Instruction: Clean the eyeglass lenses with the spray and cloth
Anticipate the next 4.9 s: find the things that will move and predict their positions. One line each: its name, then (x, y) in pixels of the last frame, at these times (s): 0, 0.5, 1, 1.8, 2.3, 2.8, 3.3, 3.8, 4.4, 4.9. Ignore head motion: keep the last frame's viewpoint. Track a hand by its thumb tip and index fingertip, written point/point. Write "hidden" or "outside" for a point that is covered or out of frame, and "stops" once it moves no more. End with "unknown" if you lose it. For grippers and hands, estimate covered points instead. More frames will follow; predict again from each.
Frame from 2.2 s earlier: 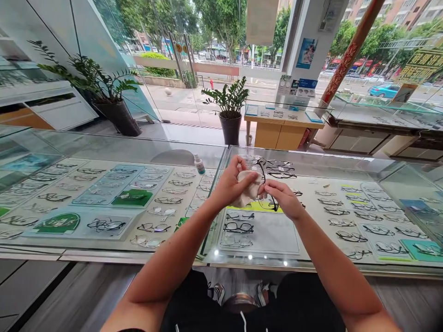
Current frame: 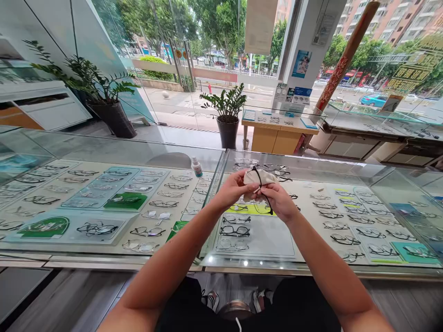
black-framed eyeglasses: (262, 188) (263, 186) (260, 188) (263, 185) (263, 184) (261, 187) (257, 190) (279, 177) (277, 176) (272, 178)
beige cleaning cloth: (257, 182) (257, 181) (256, 184) (257, 180) (258, 181) (258, 181) (260, 182) (259, 183) (264, 196) (264, 197)
left hand: (261, 187)/(257, 182) (256, 178)/(256, 182) (254, 172)/(253, 184) (258, 180)/(256, 180) (254, 176)/(255, 179) (252, 172)/(252, 180) (253, 171)/(251, 182) (251, 170)/(255, 180) (262, 185)/(263, 200) (264, 182)/(266, 197)
right hand: (259, 189)/(257, 193) (262, 185)/(261, 193) (260, 187)/(260, 194) (262, 186)/(260, 191) (263, 186)/(261, 189) (261, 188)/(258, 192) (256, 190)/(253, 193) (281, 175)/(278, 181) (277, 175)/(275, 181) (269, 179)/(269, 183)

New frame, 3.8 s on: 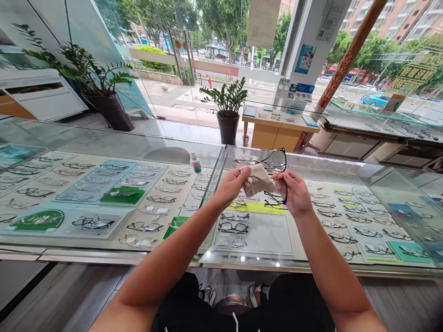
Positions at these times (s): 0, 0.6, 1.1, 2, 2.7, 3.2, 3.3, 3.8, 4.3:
black-framed eyeglasses: (280, 175) (278, 175) (273, 177) (269, 179) (271, 178) (273, 177) (273, 177) (272, 177) (268, 175)
beige cleaning cloth: (259, 181) (264, 195) (264, 195) (265, 195) (266, 195) (267, 193) (267, 192) (265, 192) (261, 193)
left hand: (252, 168)/(255, 177) (263, 183)/(263, 199) (265, 180)/(266, 195) (269, 185)/(269, 191) (271, 191)/(269, 190) (271, 194)/(270, 189) (270, 192)/(269, 190) (266, 182)/(265, 192) (264, 179)/(266, 186)
right hand: (283, 173)/(279, 179) (278, 174)/(276, 179) (270, 177)/(269, 181) (267, 180)/(265, 183) (268, 177)/(267, 182) (271, 175)/(270, 180) (271, 174)/(270, 180) (271, 174)/(270, 180) (260, 185)/(262, 181)

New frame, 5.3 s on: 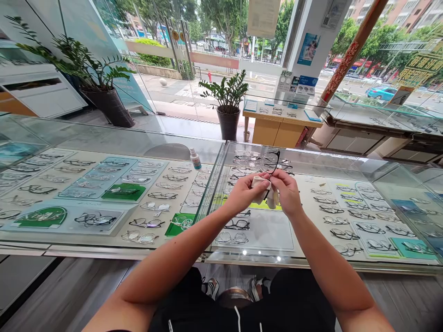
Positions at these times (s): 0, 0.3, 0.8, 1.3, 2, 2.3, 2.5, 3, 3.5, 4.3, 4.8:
black-framed eyeglasses: (272, 175) (275, 173) (274, 175) (276, 174) (275, 174) (274, 175) (273, 175) (274, 174) (274, 171) (274, 171) (286, 171)
beige cleaning cloth: (266, 190) (267, 189) (267, 193) (272, 194) (271, 194) (267, 199) (270, 196) (262, 200) (269, 199) (269, 198) (261, 181)
left hand: (271, 181)/(270, 180) (274, 192)/(274, 178) (268, 178)/(270, 186) (273, 189)/(276, 181) (273, 189)/(276, 184) (268, 181)/(270, 181) (267, 178)/(272, 182) (268, 181)/(269, 177) (270, 185)/(272, 176) (270, 183)/(270, 181) (249, 160)/(249, 172)
right hand: (270, 176)/(266, 177) (273, 173)/(270, 177) (271, 174)/(270, 179) (274, 171)/(272, 177) (274, 173)/(274, 177) (270, 177)/(269, 179) (272, 176)/(271, 177) (268, 178)/(267, 176) (271, 174)/(270, 176) (269, 174)/(271, 178) (289, 167)/(287, 169)

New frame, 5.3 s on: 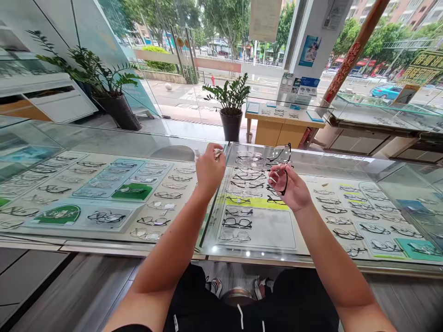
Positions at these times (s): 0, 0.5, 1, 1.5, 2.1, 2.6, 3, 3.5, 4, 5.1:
black-framed eyeglasses: (282, 169) (275, 171) (268, 178) (267, 175) (272, 95) (272, 107) (279, 107) (279, 109) (279, 108) (271, 104)
beige cleaning cloth: (217, 155) (214, 197) (217, 194) stops
left hand: (221, 155)/(222, 152) (227, 158)/(224, 148) (263, 186)/(257, 157) (262, 177)/(255, 158) (261, 108)/(226, 59) (260, 120)/(233, 83) (267, 125)/(241, 86) (269, 125)/(239, 86) (265, 126)/(236, 87) (260, 117)/(238, 92)
right hand: (286, 166)/(283, 170) (283, 170)/(276, 174) (281, 172)/(268, 182) (285, 167)/(267, 177) (347, 126)/(391, 63) (286, 132)/(312, 97) (293, 127)/(317, 96) (296, 127)/(318, 96) (296, 127)/(320, 94) (288, 122)/(302, 95)

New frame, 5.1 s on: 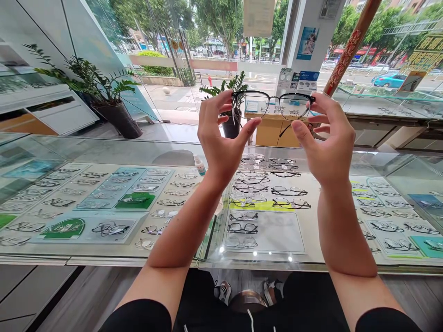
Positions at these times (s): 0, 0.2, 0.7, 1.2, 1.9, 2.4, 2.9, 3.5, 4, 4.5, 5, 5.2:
black-framed eyeglasses: (273, 105) (274, 105) (273, 105) (273, 107) (274, 107) (269, 104) (267, 106) (268, 112) (273, 114) (277, 127) (278, 134) (279, 133)
left hand: (262, 121)/(236, 94) (264, 123)/(234, 92) (262, 121)/(237, 95) (263, 125)/(233, 96) (259, 123)/(239, 97) (259, 128)/(224, 88) (258, 126)/(228, 93) (260, 130)/(214, 90) (261, 128)/(226, 92) (272, 142)/(263, 104) (275, 147)/(260, 92) (278, 145)/(262, 89)
right hand: (294, 124)/(308, 93) (293, 126)/(305, 95) (294, 123)/(308, 92) (291, 126)/(300, 98) (293, 125)/(310, 95) (288, 127)/(304, 90) (289, 127)/(305, 92) (321, 108)/(308, 96) (325, 109)/(300, 95) (290, 134)/(287, 132) (286, 140)/(285, 147) (284, 139)/(282, 144)

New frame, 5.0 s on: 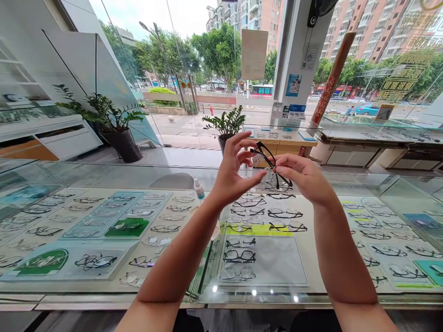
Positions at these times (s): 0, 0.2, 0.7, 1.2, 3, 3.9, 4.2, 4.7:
black-framed eyeglasses: (269, 163) (269, 163) (271, 157) (280, 182) (294, 185) (268, 158) (271, 162) (274, 164)
left hand: (266, 174)/(252, 134) (269, 171)/(253, 133) (273, 165)/(271, 167) (277, 184)/(275, 188) (297, 182)/(288, 185) (267, 163)/(264, 167) (270, 166)/(267, 169) (272, 169)/(269, 172)
right hand: (275, 168)/(275, 173) (274, 167)/(272, 171) (272, 164)/(270, 166) (324, 155)/(310, 157) (407, 161)/(389, 203) (276, 165)/(293, 164) (280, 165)/(295, 161) (278, 171)/(292, 162)

